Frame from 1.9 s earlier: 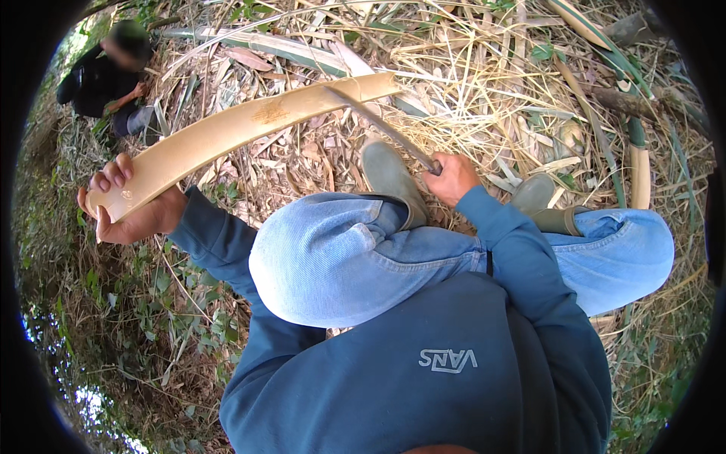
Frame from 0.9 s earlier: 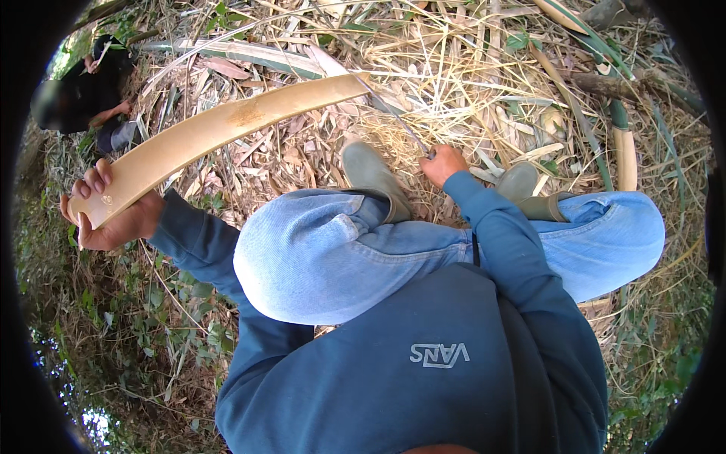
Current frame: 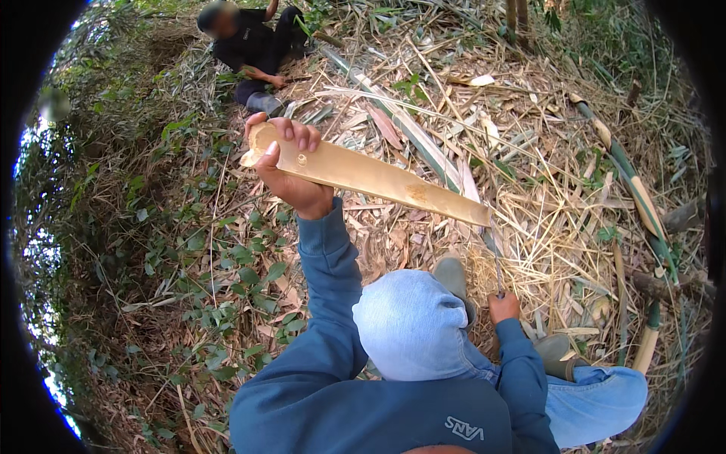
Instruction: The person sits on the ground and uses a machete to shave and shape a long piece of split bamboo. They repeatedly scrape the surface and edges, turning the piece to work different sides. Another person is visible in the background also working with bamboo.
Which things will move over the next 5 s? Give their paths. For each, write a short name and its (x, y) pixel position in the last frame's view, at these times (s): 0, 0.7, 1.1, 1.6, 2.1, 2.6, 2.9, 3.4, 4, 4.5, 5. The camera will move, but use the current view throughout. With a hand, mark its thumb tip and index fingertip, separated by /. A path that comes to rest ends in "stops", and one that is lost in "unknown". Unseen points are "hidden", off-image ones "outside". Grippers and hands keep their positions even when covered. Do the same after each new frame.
long split bamboo slat: (369, 177) (362, 173) (381, 179) (391, 176) (390, 188) (389, 189) (389, 188) (389, 185) (390, 183) stops
machete: (497, 259) (495, 256) (493, 256) (486, 254) (448, 255) (456, 256) (458, 257) (469, 258) (479, 259) (488, 257) (497, 262)
left hand: (271, 147)/(261, 116) (273, 143)/(265, 113) (259, 147)/(259, 116) (263, 136)/(263, 98) (249, 163)/(250, 121) (250, 164)/(248, 122) (249, 159)/(245, 120) (250, 158)/(248, 120) (251, 149)/(253, 108) (251, 144)/(255, 105) (260, 145)/(258, 108)
right hand: (491, 296)/(497, 302) (492, 294)/(498, 300) (494, 299)/(502, 304) (485, 301)/(491, 308) (469, 305)/(475, 301) (474, 305)/(481, 307) (476, 304)/(482, 306) (478, 305)/(485, 311) (486, 303)/(491, 309) (489, 304)/(493, 308) (492, 301)/(496, 309)

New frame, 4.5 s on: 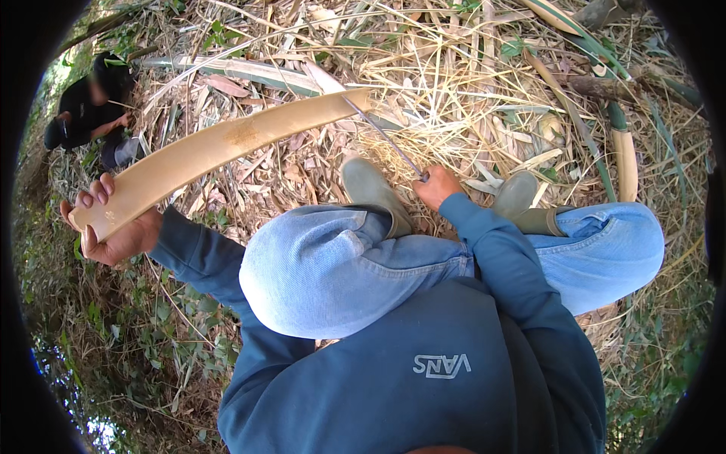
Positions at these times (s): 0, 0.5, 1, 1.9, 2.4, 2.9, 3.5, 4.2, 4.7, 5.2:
machete: (386, 137) (400, 136) (328, 162) (341, 156) (349, 154) (352, 151) (349, 157) (370, 146) (379, 142) (387, 140)
right hand: (417, 183)/(426, 183) (419, 178)/(430, 182) (386, 201)/(391, 192) (395, 198)/(402, 195) (399, 196)/(407, 195) (395, 197)/(402, 191) (398, 196)/(407, 193) (408, 189)/(417, 190) (410, 189)/(421, 190) (416, 185)/(425, 187)

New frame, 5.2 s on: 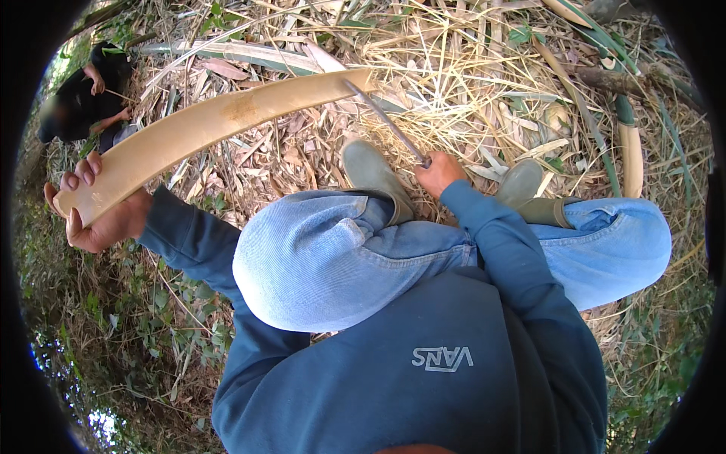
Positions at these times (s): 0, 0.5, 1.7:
long split bamboo slat: (209, 121) (206, 116) (187, 64)
machete: (388, 121) (395, 119) (398, 99)
left hand: (71, 223)/(54, 191) (69, 219)/(49, 184) (56, 97)/(72, 68)
right hand: (418, 168)/(427, 170) (418, 166)/(428, 169) (425, 154)/(441, 159)

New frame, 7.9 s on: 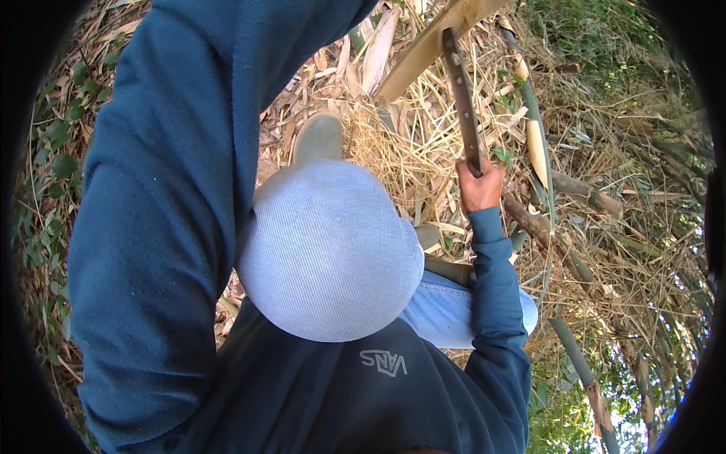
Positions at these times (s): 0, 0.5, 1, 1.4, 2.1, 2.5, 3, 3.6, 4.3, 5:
long split bamboo slat: hidden hidden (467, 5) (443, 15) (455, 8) (429, 32) (443, 18) (438, 20) (461, 12) (450, 19)
machete: (464, 102) (457, 113) (438, 121) (462, 108) (438, 120) (453, 114) (446, 116) (454, 116) (447, 122) (430, 129)
right hand: (460, 161)/(465, 167) (461, 163)/(467, 169) (454, 167)/(459, 174) (459, 163)/(463, 169) (455, 170)/(460, 174) (458, 166)/(463, 171) (455, 169)/(460, 174) (459, 166)/(463, 171) (453, 170)/(458, 173) (449, 173)/(454, 176)

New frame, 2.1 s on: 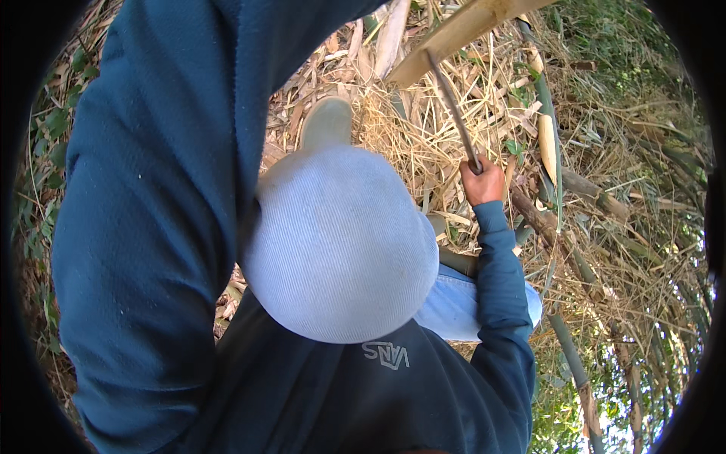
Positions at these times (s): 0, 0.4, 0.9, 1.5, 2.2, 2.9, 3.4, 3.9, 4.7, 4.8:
long split bamboo slat: (508, 6) (473, 26) (487, 12) (480, 14) (504, 8) (490, 14) (480, 11) (467, 26) outside outside
machete: (454, 110) (469, 105) (462, 107) (470, 107) (462, 112) (444, 118) (448, 121) (442, 124) (367, 52) (387, 85)
left hand: (264, 169)/(328, 127) (257, 178)/(315, 139) (231, 208)/(288, 161) (223, 223)/(280, 175) (219, 240)/(275, 191) (215, 244)/(270, 194) (210, 244)/(270, 191) (200, 247)/(271, 187) unknown
right hand: (467, 162)/(472, 166) (471, 158)/(475, 164) (468, 161)/(472, 166) (472, 158)/(475, 164) (466, 162)/(470, 165) (461, 165)/(466, 168) (460, 160)/(465, 167) (456, 168)/(463, 169) (365, 125)/(373, 134) (371, 126)/(375, 136)

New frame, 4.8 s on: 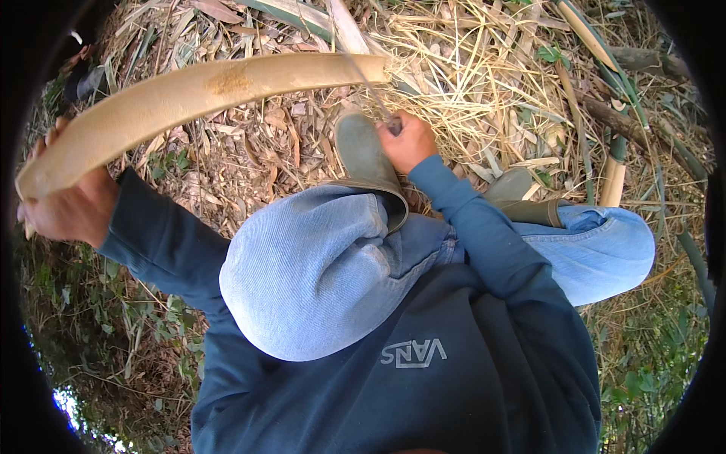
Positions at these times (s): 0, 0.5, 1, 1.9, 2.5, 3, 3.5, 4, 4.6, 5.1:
long split bamboo slat: (187, 92) (190, 119) (176, 124) (202, 131) (188, 136) (206, 134) (196, 140) (190, 146) (198, 141) (177, 152)
machete: (365, 82) (350, 80) (291, 92) (350, 69) (304, 82) (315, 86) (380, 69) (353, 79) (393, 78) (266, 102)
left hand: (31, 195)/(42, 156) (36, 246)/(48, 201) (44, 280)/(48, 244) (74, 292)/(80, 244) (48, 294)/(60, 252) (58, 298)/(70, 267) (55, 285)/(67, 259) (56, 287)/(67, 261) (61, 280)/(75, 252) (62, 237)/(66, 239)
right hand: (378, 125)/(392, 130) (387, 133)/(397, 133) (356, 148)/(365, 137) (388, 117)/(395, 115) (357, 136)/(363, 130) (373, 129)/(380, 125) (397, 119)/(405, 120) (380, 127)/(387, 121) (403, 117)/(411, 118) (333, 146)/(345, 136)

